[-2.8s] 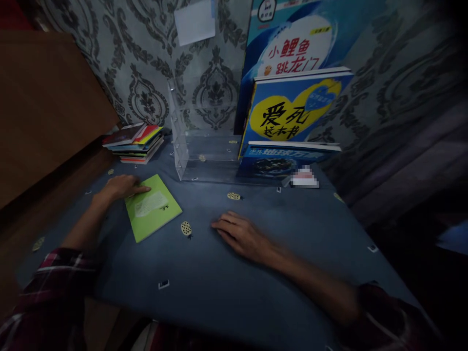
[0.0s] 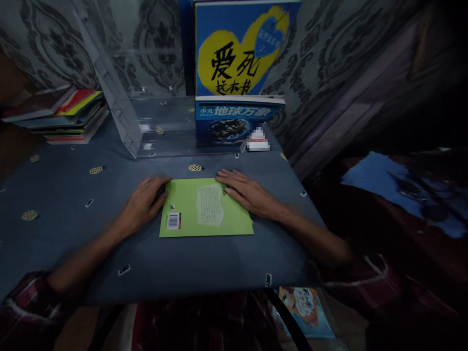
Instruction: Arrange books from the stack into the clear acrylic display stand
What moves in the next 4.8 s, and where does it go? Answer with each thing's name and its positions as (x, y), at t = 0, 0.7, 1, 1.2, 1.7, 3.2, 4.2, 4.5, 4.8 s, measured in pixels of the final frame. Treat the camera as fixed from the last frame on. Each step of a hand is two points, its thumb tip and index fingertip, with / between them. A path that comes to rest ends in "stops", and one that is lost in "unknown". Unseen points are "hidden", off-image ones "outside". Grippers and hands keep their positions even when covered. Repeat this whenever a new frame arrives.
green book with girl on cover: (207, 206) (205, 205) (204, 205) (203, 199) (203, 198) (174, 203) stops
left hand: (168, 192)/(172, 183) (223, 239)/(229, 212) (211, 231)/(227, 217) (207, 221)/(218, 213) (177, 160)/(176, 174) (200, 211)/(197, 209) (168, 208)/(174, 205) (157, 215)/(168, 202) (148, 243)/(169, 211)
right hand: (223, 191)/(210, 180) (227, 188)/(214, 179) (226, 190)/(214, 179) (230, 186)/(217, 184) (243, 176)/(229, 178) (227, 189)/(216, 186) (219, 202)/(208, 198) (207, 187)/(197, 185) (212, 187)/(201, 186)

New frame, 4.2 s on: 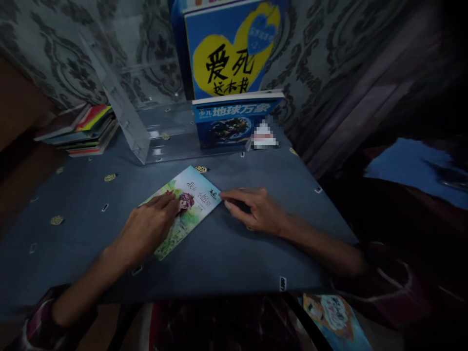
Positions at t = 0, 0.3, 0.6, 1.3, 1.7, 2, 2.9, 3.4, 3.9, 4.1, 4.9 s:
green book with girl on cover: (180, 210) (176, 207) (179, 206) (177, 198) (175, 198) (176, 196) (181, 201) (184, 209) (192, 204) (198, 202) (226, 153)
left hand: (175, 210)/(181, 207) (165, 217)/(175, 204) (158, 245)/(176, 213) (169, 235)/(180, 220) (162, 232)/(174, 227) (169, 238)/(174, 230) (183, 179)/(179, 167) (183, 174)/(178, 174) (183, 168)/(178, 168) (187, 166)/(181, 166) (205, 116)/(197, 123)
right hand: (224, 202)/(213, 198) (212, 188)/(202, 186) (217, 187)/(206, 187) (198, 209)/(184, 210) (197, 218)/(182, 217) (189, 248)/(172, 247) (202, 196)/(203, 175) (199, 196)/(206, 173) (215, 178)/(222, 157) (216, 180)/(216, 176) (247, 127)/(250, 138)

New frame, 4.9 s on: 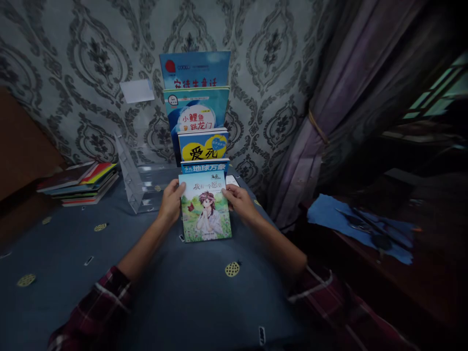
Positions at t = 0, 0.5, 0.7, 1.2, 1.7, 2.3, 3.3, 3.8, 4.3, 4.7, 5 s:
green book with girl on cover: (205, 206) (200, 175) (198, 171) (202, 166) (203, 171) (204, 165) (205, 165) (206, 171) (204, 179) stops
left hand: (191, 181)/(185, 184) (182, 158)/(182, 159) (180, 154)/(181, 155) (182, 155)/(183, 149) (182, 157)/(184, 154) (183, 153)/(182, 149) (183, 154)/(183, 149) unknown
right hand: (218, 190)/(222, 195) (215, 166)/(213, 165) (215, 161)/(211, 159) (219, 158)/(216, 156) (217, 162)/(213, 156) (220, 156)/(218, 151) (220, 157)/(219, 151) (227, 165)/(224, 163) (226, 171)/(220, 169) stops

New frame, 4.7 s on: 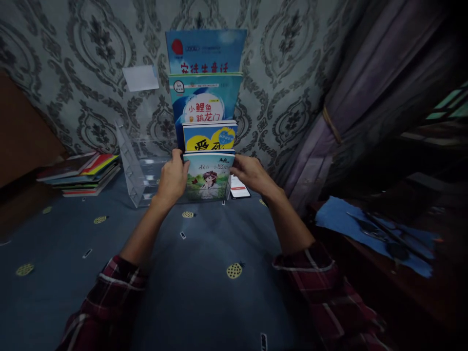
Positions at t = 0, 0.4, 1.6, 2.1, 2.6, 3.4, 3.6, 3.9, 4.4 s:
left hand: (186, 162)/(185, 155) (189, 171)/(186, 170) stops

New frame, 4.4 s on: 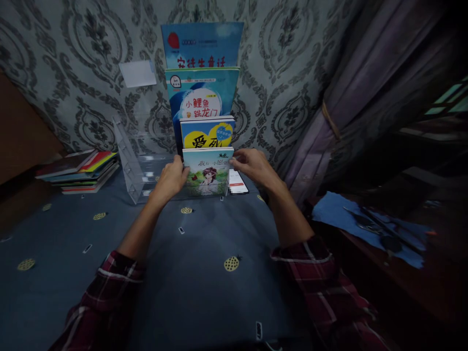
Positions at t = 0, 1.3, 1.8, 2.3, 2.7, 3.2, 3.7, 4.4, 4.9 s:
dark brown book with barcode: (67, 165) (67, 165) (67, 165) (67, 162) (69, 161) (66, 169) (65, 174) (58, 194) (67, 210)
right hand: (230, 162)/(228, 158) (236, 152)/(234, 151) (165, 239)/(164, 238) (160, 242)/(154, 241) stops

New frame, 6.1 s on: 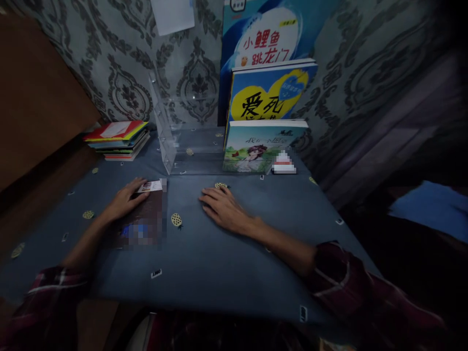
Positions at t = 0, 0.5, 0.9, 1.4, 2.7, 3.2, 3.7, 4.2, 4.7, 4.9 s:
dark brown book with barcode: (140, 214) (155, 219) (213, 225) (231, 233) (223, 230) (221, 215) (224, 214) (223, 213) (210, 211) (211, 210)
left hand: (147, 192)/(146, 180) (155, 213)/(156, 198) (206, 217)/(204, 200) (225, 213)/(236, 199) (272, 247)/(276, 227) (253, 234)/(273, 230) (256, 234)/(275, 230) (260, 234)/(271, 232) (249, 211)/(256, 203) (243, 201)/(247, 192)
right hand: (203, 207)/(198, 202) (245, 202)/(238, 193) (253, 195)/(241, 189) (254, 196)/(244, 193) (250, 194)/(237, 191) (256, 198)/(242, 192) (273, 217)/(258, 214) (275, 229)/(262, 223) (257, 199)/(244, 198) (250, 189)/(237, 187)

